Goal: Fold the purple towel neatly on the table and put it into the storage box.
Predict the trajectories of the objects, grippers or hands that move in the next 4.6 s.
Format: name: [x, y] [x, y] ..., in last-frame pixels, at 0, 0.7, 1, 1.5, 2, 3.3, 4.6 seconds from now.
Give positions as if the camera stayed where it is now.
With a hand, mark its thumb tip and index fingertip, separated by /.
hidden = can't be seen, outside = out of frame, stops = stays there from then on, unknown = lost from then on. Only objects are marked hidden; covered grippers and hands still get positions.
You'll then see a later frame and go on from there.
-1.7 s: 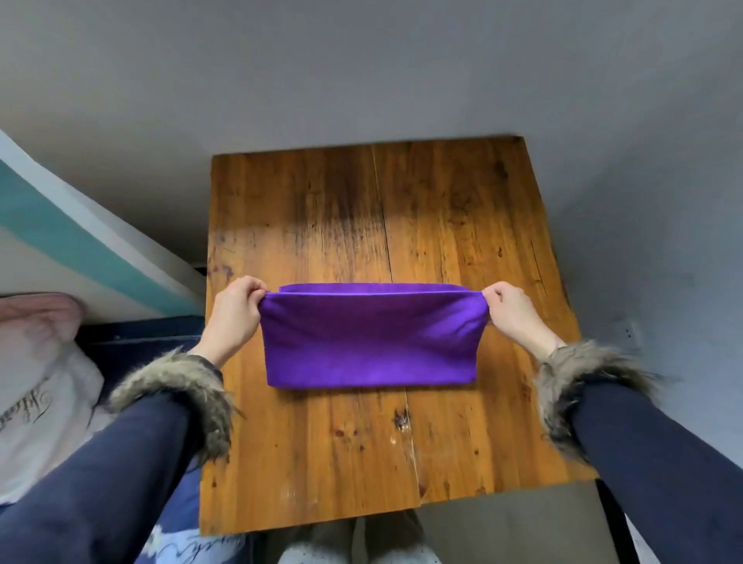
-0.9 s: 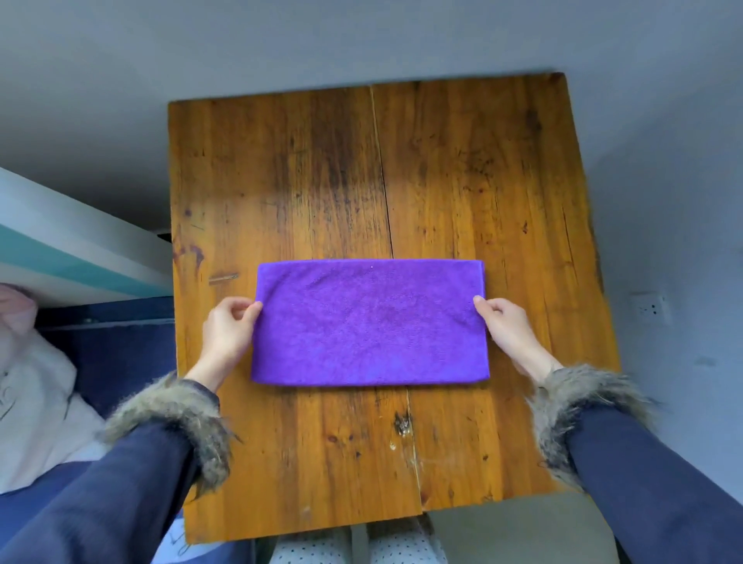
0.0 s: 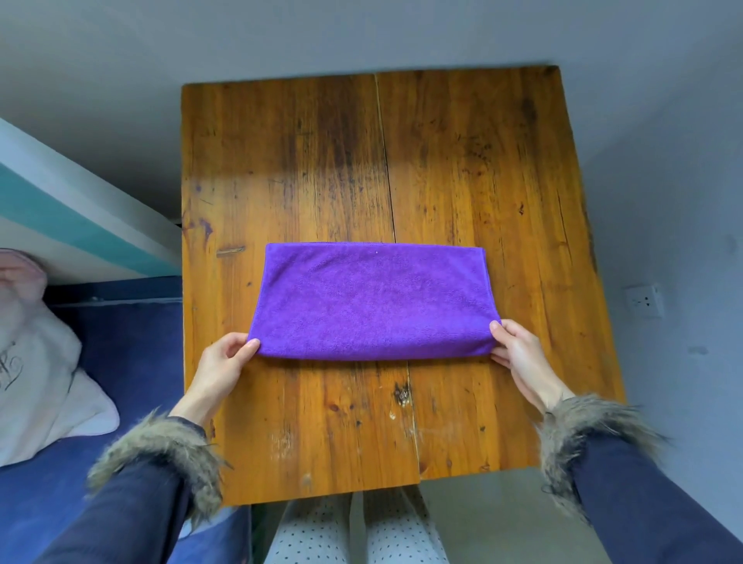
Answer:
left hand: [258, 336]/[263, 341] [273, 237]/[274, 239] [268, 249]/[274, 253] [270, 240]/[268, 248] [266, 254]/[257, 264] [347, 327]/[346, 291] [253, 313]/[244, 304]
right hand: [488, 324]/[480, 331] [475, 248]/[470, 254] [489, 257]/[483, 264] [480, 253]/[475, 271] [486, 264]/[481, 278] [415, 313]/[424, 285] [372, 332]/[379, 299]

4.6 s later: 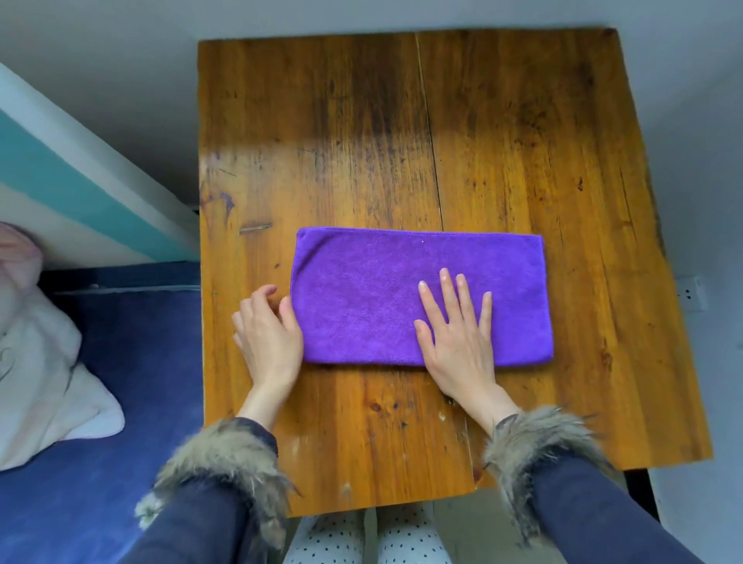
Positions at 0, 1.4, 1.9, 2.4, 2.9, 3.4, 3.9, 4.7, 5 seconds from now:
purple towel: [420, 298] [501, 292] [489, 296] [481, 296] [478, 298] [488, 298] stops
left hand: [283, 298]/[272, 288] [526, 276]/[521, 256] [554, 287]/[547, 270] [472, 316]/[463, 280] [466, 313]/[453, 276] [477, 309]/[476, 272] [482, 293]/[475, 252] [438, 292]/[413, 283] [442, 292]/[426, 282]
right hand: [419, 320]/[425, 284] [551, 322]/[535, 307] [560, 311]/[540, 328] [543, 268]/[540, 262] [540, 327]/[542, 314] [539, 308]/[536, 275] [503, 284]/[509, 247] [528, 283]/[528, 304] [535, 278]/[530, 289]

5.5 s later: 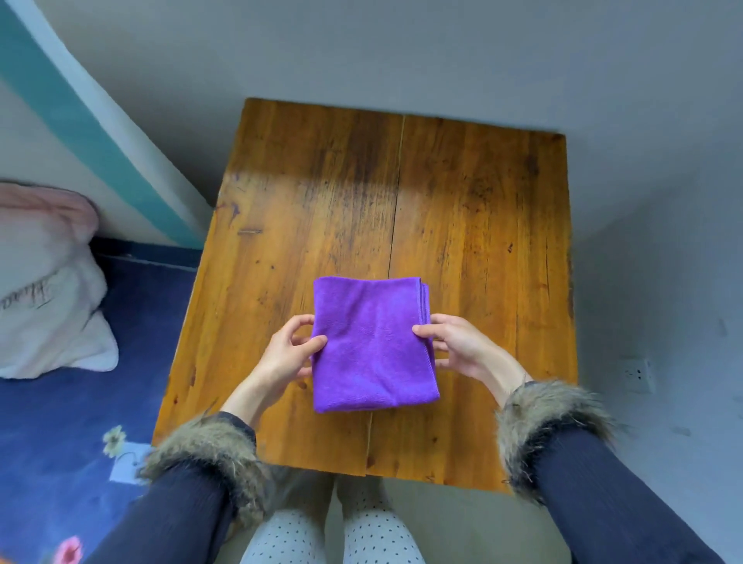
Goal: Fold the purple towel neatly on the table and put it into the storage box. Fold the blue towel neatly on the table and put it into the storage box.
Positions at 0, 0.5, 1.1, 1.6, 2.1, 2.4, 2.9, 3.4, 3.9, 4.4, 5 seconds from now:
purple towel: [374, 344] [192, 406] outside outside outside outside outside outside outside hidden hidden
left hand: [327, 336]/[324, 322] [94, 454]/[90, 432] outside outside outside outside outside outside outside outside unknown
right hand: [410, 330]/[405, 325] [205, 383]/[205, 375] outside outside outside outside outside outside outside outside unknown

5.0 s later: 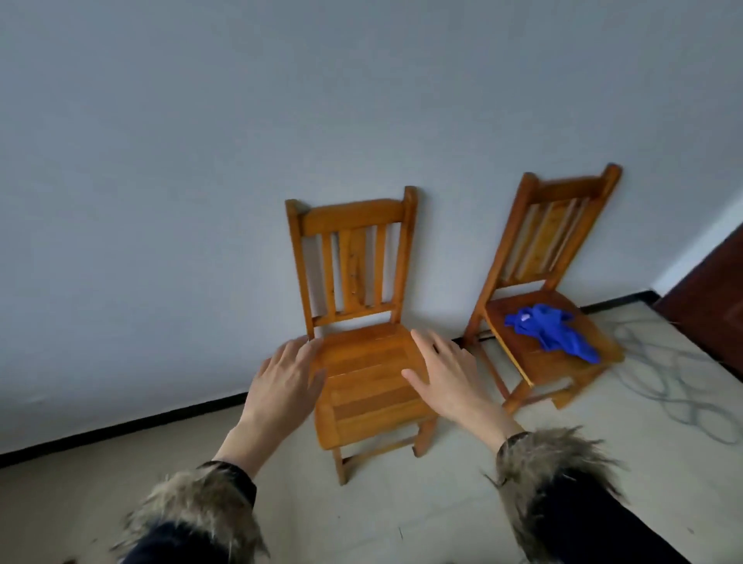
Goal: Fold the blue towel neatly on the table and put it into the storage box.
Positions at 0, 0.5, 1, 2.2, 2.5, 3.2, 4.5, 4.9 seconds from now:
blue towel: [551, 329] [551, 329] [551, 329] [564, 311] [586, 274] [588, 220] outside outside
left hand: [327, 364]/[320, 332] [563, 332]/[558, 309] [578, 295]/[577, 287] [574, 300]/[571, 297] [599, 239]/[594, 238] [580, 169]/[583, 172] unknown
right hand: [402, 363]/[414, 322] [612, 341]/[625, 311] [627, 301]/[634, 286] [583, 305]/[581, 308] [605, 248]/[604, 248] [589, 150]/[589, 156] outside outside

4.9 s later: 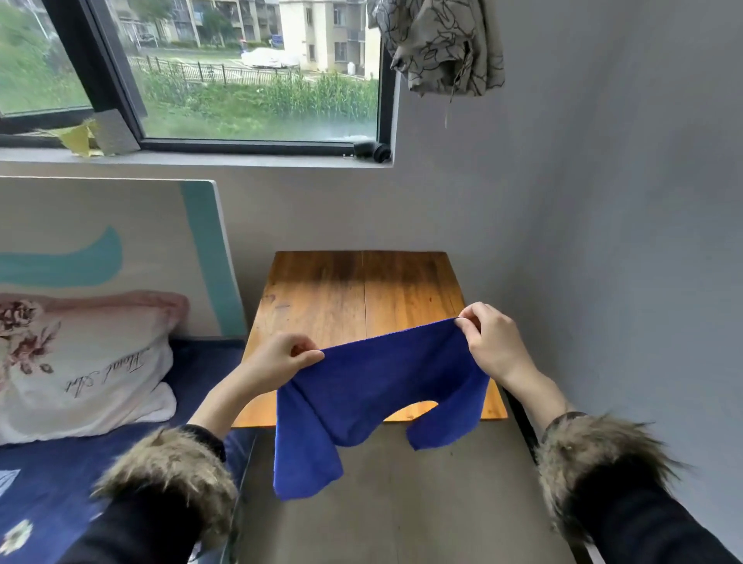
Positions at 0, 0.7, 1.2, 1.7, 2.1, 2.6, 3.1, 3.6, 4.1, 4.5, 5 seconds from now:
blue towel: [374, 390] [363, 327] [370, 345] [349, 316] [353, 324] [348, 321] [357, 338] [344, 339] [350, 346] stops
left hand: [320, 350]/[318, 361] [332, 265]/[335, 267] [309, 351]/[302, 350] [267, 305]/[266, 301] [275, 319]/[275, 314] [264, 306]/[265, 307] [270, 343]/[253, 349] [222, 336]/[219, 332] [299, 368]/[285, 332] [330, 355]/[324, 328] [383, 395]/[388, 355]
right hand: [458, 317]/[459, 326] [410, 261]/[416, 258] [358, 349]/[368, 325] [356, 356]/[367, 324] [356, 357]/[368, 324] [356, 356]/[368, 322] [356, 356]/[368, 323] [356, 356]/[368, 322] [356, 357]/[368, 323] [372, 341]/[382, 325] [438, 378]/[454, 364]

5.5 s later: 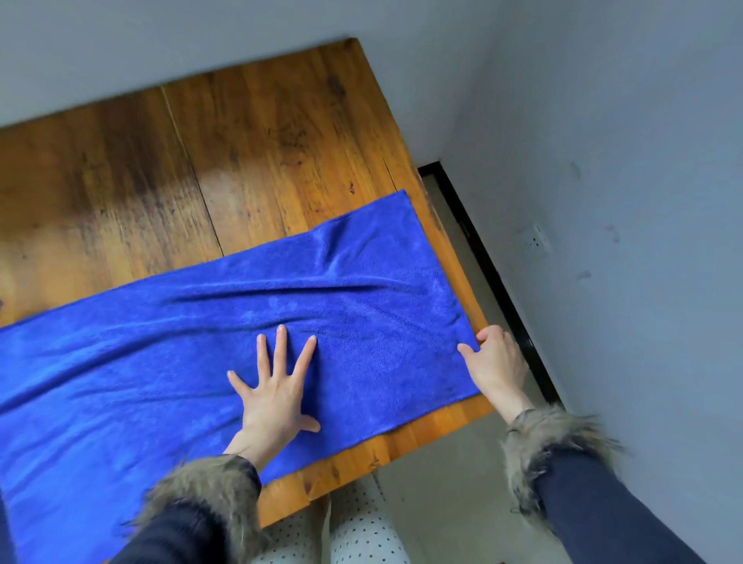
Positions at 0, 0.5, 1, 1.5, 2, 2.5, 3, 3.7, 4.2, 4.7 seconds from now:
blue towel: [244, 366] [227, 369] [213, 378] [215, 380] [244, 362] [265, 340] [203, 362] [148, 409] [164, 394] [165, 390]
left hand: [322, 425]/[304, 333] [325, 406]/[309, 334] [344, 370]/[333, 374] [334, 373]/[331, 375] [405, 344]/[400, 352] [428, 329]/[426, 336] [215, 376]/[223, 386] [3, 530]/[14, 534] [53, 508]/[55, 519] [56, 505]/[52, 520]
right hand: [463, 342]/[478, 338] [426, 335]/[431, 324] [398, 273]/[399, 282] [396, 210]/[407, 206] [436, 196]/[435, 197] [462, 185]/[475, 191] [262, 180]/[271, 198] outside [23, 299]/[29, 308] [26, 287]/[24, 289]

